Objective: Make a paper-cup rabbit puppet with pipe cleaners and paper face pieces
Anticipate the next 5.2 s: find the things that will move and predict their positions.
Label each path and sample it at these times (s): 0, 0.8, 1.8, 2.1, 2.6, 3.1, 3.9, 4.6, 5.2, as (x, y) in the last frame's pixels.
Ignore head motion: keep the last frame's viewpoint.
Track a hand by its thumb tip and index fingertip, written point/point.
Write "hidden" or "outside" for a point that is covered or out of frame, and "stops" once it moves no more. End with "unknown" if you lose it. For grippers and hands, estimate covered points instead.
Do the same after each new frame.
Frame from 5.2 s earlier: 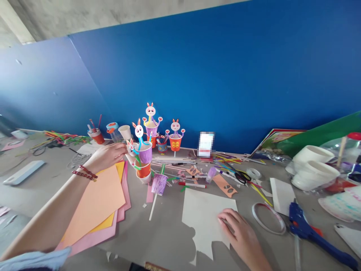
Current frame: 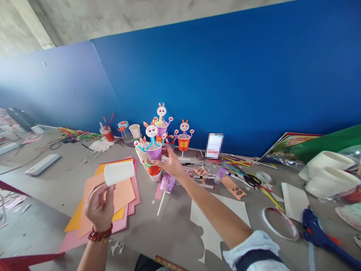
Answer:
white paper cup: (119, 172) (212, 213) (204, 209) (215, 221) (215, 230) (215, 230) (213, 233) (214, 231) (216, 240)
left hand: (113, 188)/(110, 188) (210, 211)/(214, 205) (204, 221)/(202, 199) (216, 238)/(215, 208) (214, 248)/(217, 221) (212, 253)/(217, 223) (211, 256)/(218, 225) (211, 255)/(217, 225) (210, 257)/(218, 228)
right hand: (154, 161)/(162, 143) (209, 227)/(212, 196) (222, 227)/(217, 214) (227, 224)/(218, 214) (224, 223)/(219, 215) (223, 226)/(218, 216) (223, 228)/(217, 217) (223, 226)/(218, 216) (232, 236)/(222, 218)

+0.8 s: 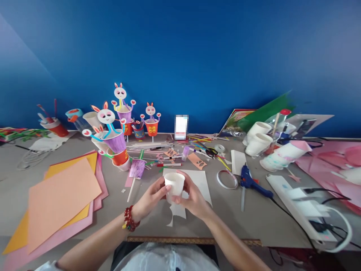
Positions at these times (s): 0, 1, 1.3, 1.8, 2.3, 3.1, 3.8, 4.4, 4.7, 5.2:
white paper cup: (174, 186) (170, 184) (180, 191) (180, 198) (180, 198) (179, 201) (179, 200) (180, 206) (178, 207) (173, 208)
left hand: (171, 185)/(177, 178) (170, 194)/(168, 176) (179, 204)/(179, 181) (178, 213)/(181, 190) (176, 217)/(181, 193) (175, 219)/(182, 193) (176, 218)/(181, 194) (175, 220)/(182, 196) (174, 219)/(182, 195) (159, 189)/(164, 182)
right hand: (172, 198)/(176, 171) (187, 194)/(183, 185) (190, 191)/(183, 185) (187, 191)/(184, 186) (187, 193)/(184, 187) (186, 195)/(183, 187) (187, 193)/(184, 187) (190, 199)/(183, 187) (176, 217)/(171, 197) (178, 213)/(171, 194)

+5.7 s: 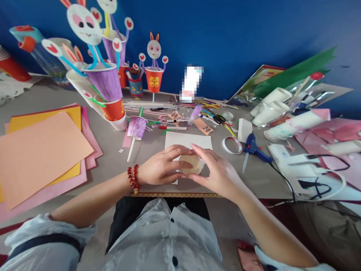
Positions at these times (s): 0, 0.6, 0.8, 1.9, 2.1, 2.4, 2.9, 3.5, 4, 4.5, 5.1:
white paper cup: (190, 164) (196, 165) (191, 164) (192, 165) (192, 166) (192, 165) (192, 165) (192, 165) (192, 164) (193, 166) (196, 169)
pen with black grip: (161, 109) (161, 109) (161, 109) (161, 109) (161, 109) (161, 109) (158, 110) (164, 102) (197, 140) (200, 144) (206, 146)
left hand: (185, 177)/(195, 170) (183, 171)/(189, 174) (180, 170)/(188, 173) (183, 173)/(188, 175) (185, 174)/(187, 175) (185, 175)/(186, 175) (186, 177)/(186, 175) (187, 176)/(188, 175) (187, 177)/(189, 173) (187, 177)/(195, 172) (191, 183)/(202, 167)
right hand: (190, 173)/(191, 143) (189, 177)/(208, 136) (199, 181)/(213, 139) (219, 115)/(215, 116) (218, 105)/(213, 106) (182, 119)/(179, 121) (158, 112)/(158, 107) (165, 104)/(161, 104) (203, 139)/(198, 140) (206, 146)/(200, 145) (212, 150)/(205, 148)

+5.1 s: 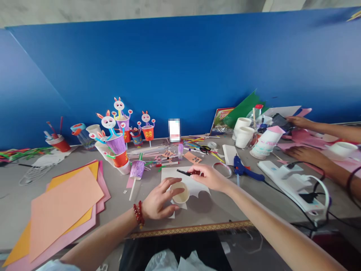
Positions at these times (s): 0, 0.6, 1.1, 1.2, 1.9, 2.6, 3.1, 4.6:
pen with black grip: (191, 174) (190, 173) (189, 173) (188, 174) (182, 197) (184, 218) (187, 173) (191, 180)
left hand: (178, 208)/(185, 190) (176, 203)/(182, 185) (174, 207)/(180, 184) (173, 198)/(177, 179) (171, 196)/(172, 204) (170, 215)/(169, 228) (161, 175)/(157, 181) (178, 205)/(185, 183)
right hand: (192, 175)/(188, 175) (191, 175)/(188, 174) (190, 174)/(187, 174) (189, 175)/(186, 175) (185, 197)/(186, 205) (192, 217)/(191, 219) (193, 169)/(198, 170) (189, 180)/(184, 178)

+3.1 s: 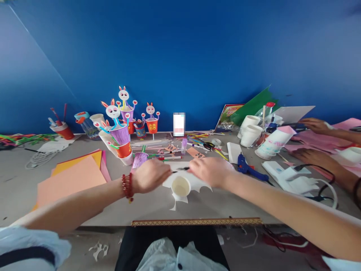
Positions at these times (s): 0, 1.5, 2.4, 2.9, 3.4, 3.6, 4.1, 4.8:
pen with black grip: (191, 169) (193, 176) (193, 178) (195, 184) (195, 187) (194, 189) (195, 191) (216, 186)
left hand: (165, 169)/(160, 174) (180, 199)/(188, 179) (180, 199)/(188, 179) (176, 185)/(188, 178) (176, 185)/(188, 178) (176, 186)/(188, 178) (176, 187)/(188, 177) (177, 189)/(188, 179)
right hand: (197, 165)/(202, 166) (192, 175)/(186, 173) (188, 182)/(190, 179) (186, 184)/(189, 179) (186, 183)/(187, 180) (186, 182)/(187, 181) (186, 182)/(187, 182) (206, 185)/(204, 187)

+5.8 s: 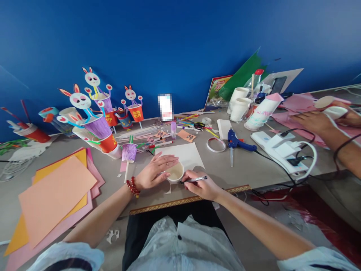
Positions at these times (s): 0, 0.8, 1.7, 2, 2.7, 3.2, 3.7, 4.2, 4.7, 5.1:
pen with black grip: (194, 180) (198, 169) (198, 180) (206, 174) (181, 199) (190, 193) (210, 171) (224, 171) (168, 198) (165, 197)
right hand: (187, 183)/(184, 183) (190, 172)/(189, 174) (190, 179)/(191, 182) (196, 176)/(195, 178) (177, 190)/(176, 197) (184, 189)/(184, 193) (198, 171)/(199, 176) (205, 169)/(200, 169) (167, 195)/(165, 196) (165, 192)/(164, 192)

